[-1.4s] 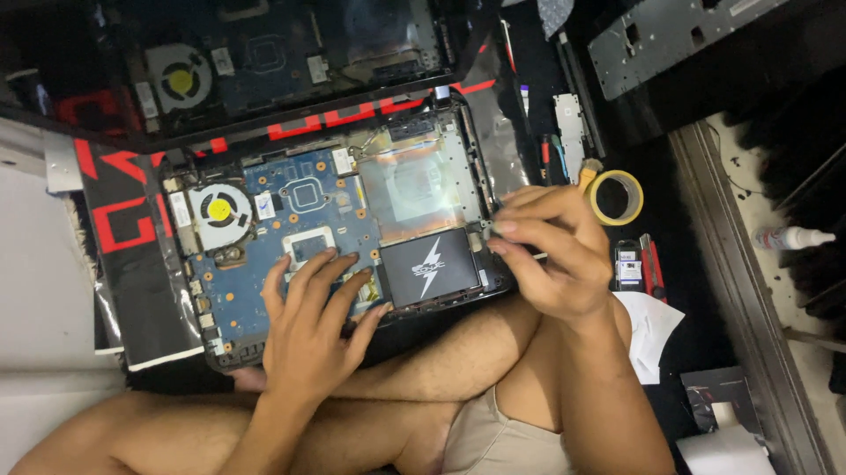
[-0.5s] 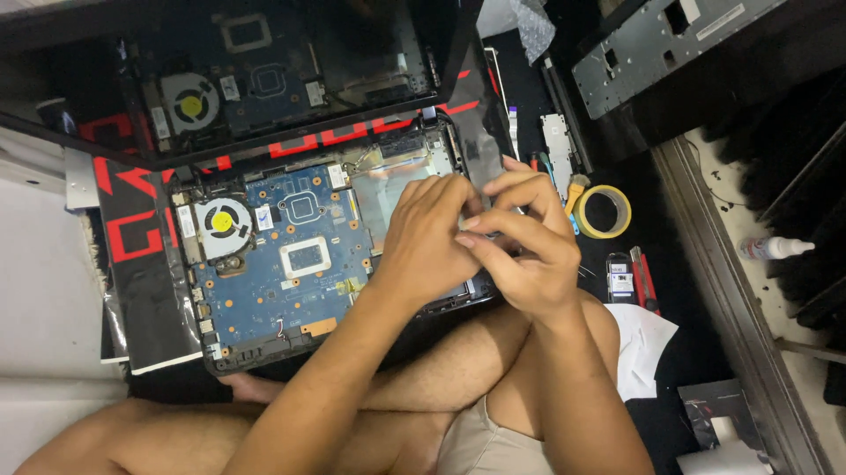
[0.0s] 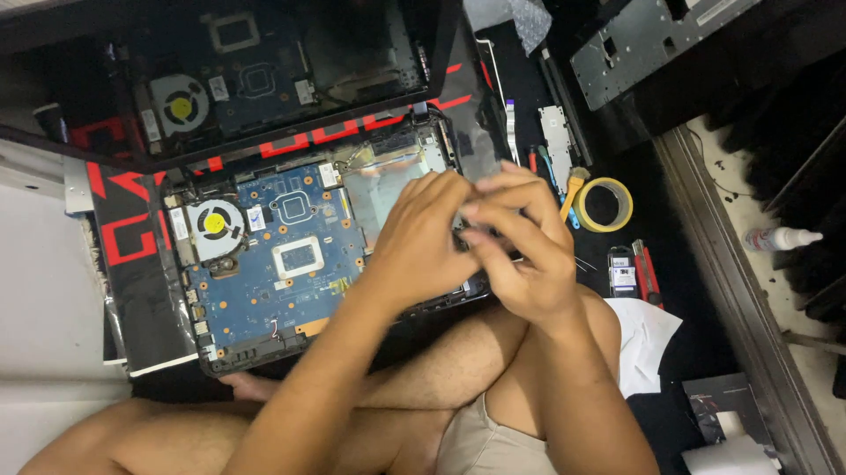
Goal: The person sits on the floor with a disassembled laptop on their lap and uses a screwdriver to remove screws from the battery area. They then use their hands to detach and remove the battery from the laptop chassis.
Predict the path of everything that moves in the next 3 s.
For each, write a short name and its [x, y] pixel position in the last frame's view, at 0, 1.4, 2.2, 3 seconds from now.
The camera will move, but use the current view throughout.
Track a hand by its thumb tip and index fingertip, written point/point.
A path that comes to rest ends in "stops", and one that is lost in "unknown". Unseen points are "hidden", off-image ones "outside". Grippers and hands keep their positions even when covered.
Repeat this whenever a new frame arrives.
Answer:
black and white precision screwdriver: [472, 224] [551, 208] [533, 241] [501, 273]
left hand: [492, 247]/[482, 218] [446, 247]/[469, 262] [443, 261]/[457, 288] [440, 261]/[454, 287]
right hand: [466, 230]/[467, 209] [569, 203]/[612, 155] [526, 241]/[516, 196] [457, 280]/[463, 273]

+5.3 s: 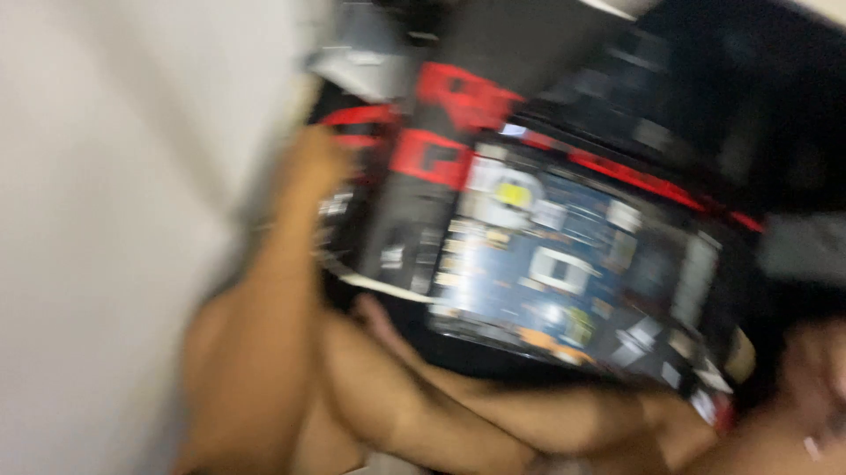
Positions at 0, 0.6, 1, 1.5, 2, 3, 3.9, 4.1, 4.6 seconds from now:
black and white precision screwdriver: hidden [798, 401] [777, 384] [755, 375] [838, 373] [785, 378] [768, 370] [768, 368] [782, 360]
left hand: [344, 155]/[339, 166] [547, 306]/[544, 294] [724, 377]/[733, 340] [719, 362]/[713, 341] [716, 370]/[712, 341] [695, 419]/[715, 342] [689, 417]/[733, 355] [726, 403]/[750, 369] [744, 370]/[753, 365]
right hand: outside outside/[803, 370] [778, 322]/[784, 367] [755, 327]/[747, 356] outside/[817, 362] [809, 369]/[768, 367] [799, 365]/[754, 362] [819, 360]/[771, 355] [845, 358]/[792, 348]

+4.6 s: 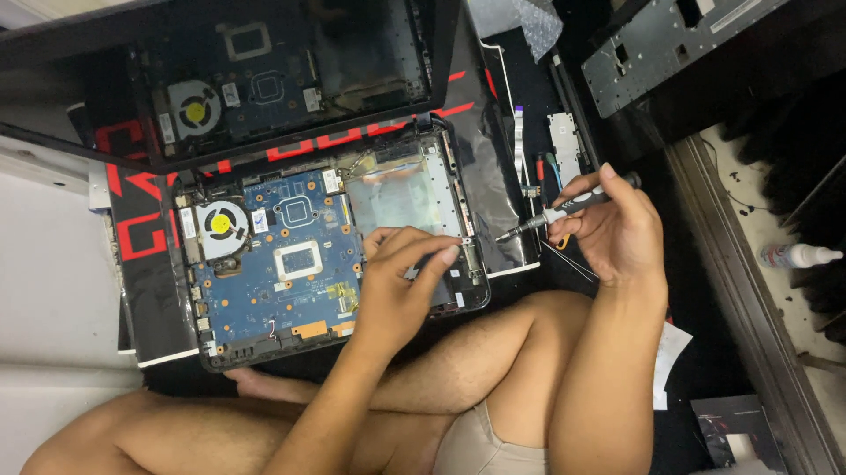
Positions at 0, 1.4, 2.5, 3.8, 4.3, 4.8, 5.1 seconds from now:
black and white precision screwdriver: [566, 210] [539, 202] [496, 203] [453, 233] [462, 235] [469, 227] [459, 229]
left hand: [454, 255]/[458, 245] [456, 328]/[457, 296] [453, 291]/[445, 259] [468, 318]/[443, 260] [467, 248]/[468, 225] [478, 248]/[474, 226] [470, 241]/[459, 217]
right hand: [610, 174]/[568, 193] [535, 194]/[585, 145] [490, 207]/[515, 157] [442, 261]/[439, 236] [455, 246]/[438, 217] [476, 231]/[450, 217] [457, 232]/[446, 217]

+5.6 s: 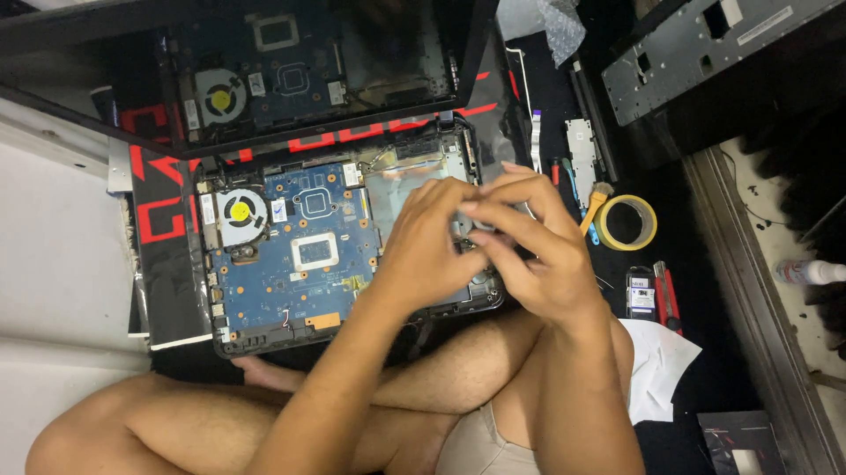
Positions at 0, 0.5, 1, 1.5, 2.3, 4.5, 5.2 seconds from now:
black and white precision screwdriver: [476, 224] [484, 219] [499, 209] [545, 208] [542, 259] hidden hidden
left hand: [488, 241]/[481, 214] [488, 238]/[482, 215] [450, 259]/[468, 225] [449, 240]/[464, 252] [328, 317]/[321, 322] [157, 260]/[161, 261] [152, 257]/[159, 258]
right hand: [475, 231]/[468, 207] [487, 227]/[470, 201] [492, 214]/[495, 170] [555, 206]/[609, 148] [556, 256]/[605, 204] unknown

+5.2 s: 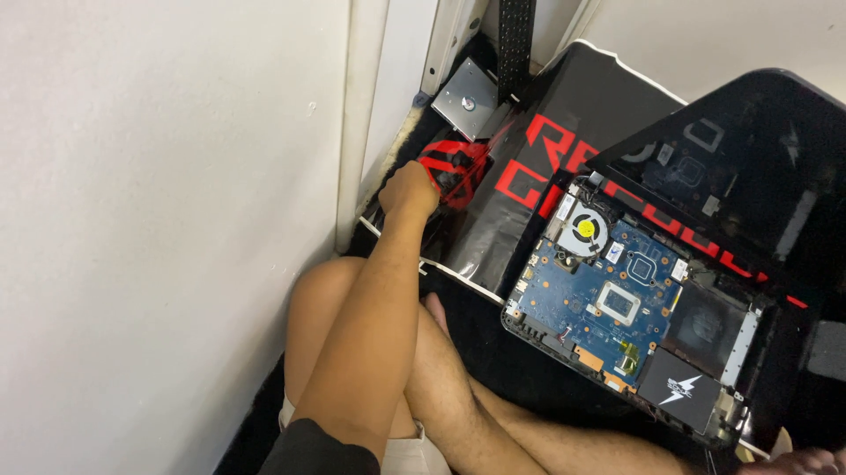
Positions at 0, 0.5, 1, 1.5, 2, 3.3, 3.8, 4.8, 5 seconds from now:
black and white precision screwdriver: hidden outside outside outside [839, 464] [827, 463] [814, 457] [824, 462] [822, 466]
left hand: [429, 184]/[421, 184] [527, 188]/[515, 201] [745, 457]/[750, 441] [717, 460]/[733, 434] [725, 462]/[722, 444] [789, 459]/[809, 435] [778, 460]/[776, 434] [798, 471]/[816, 453] [803, 471]/[806, 458]

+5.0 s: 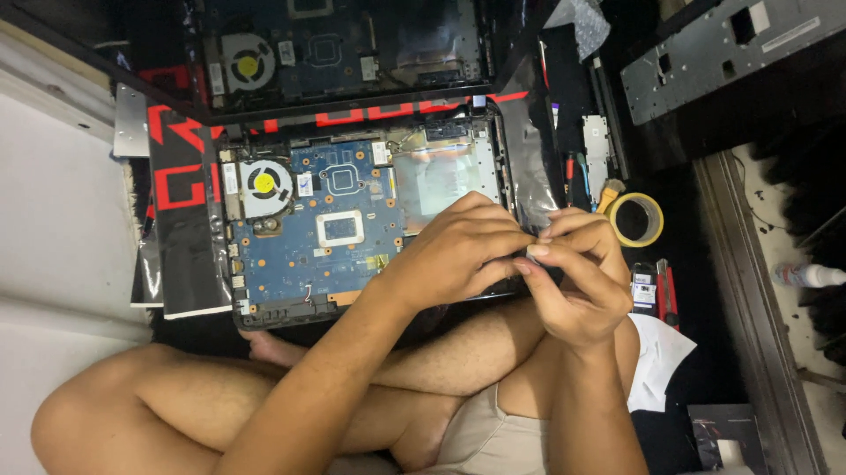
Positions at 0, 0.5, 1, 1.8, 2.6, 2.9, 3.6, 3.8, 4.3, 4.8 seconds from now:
black and white precision screwdriver: [535, 253] [534, 247] [529, 260] [526, 261] [519, 242] [534, 240] [524, 236] [522, 241] stops
left hand: [530, 268]/[532, 253] [529, 268]/[527, 237] [502, 302]/[503, 320] [499, 299]/[524, 305] [483, 328]/[495, 318] [522, 264]/[535, 224] [522, 244]/[502, 242] [519, 246]/[502, 241] [545, 256]/[520, 241] [528, 257]/[534, 239]
right hand: [514, 255]/[533, 249] [531, 264]/[547, 248] [526, 265]/[570, 265] [517, 267]/[574, 274] [518, 165]/[548, 192] [584, 168]/[568, 213] [509, 246]/[528, 215] [511, 246]/[523, 228] [517, 263]/[521, 236] [526, 257]/[519, 240]

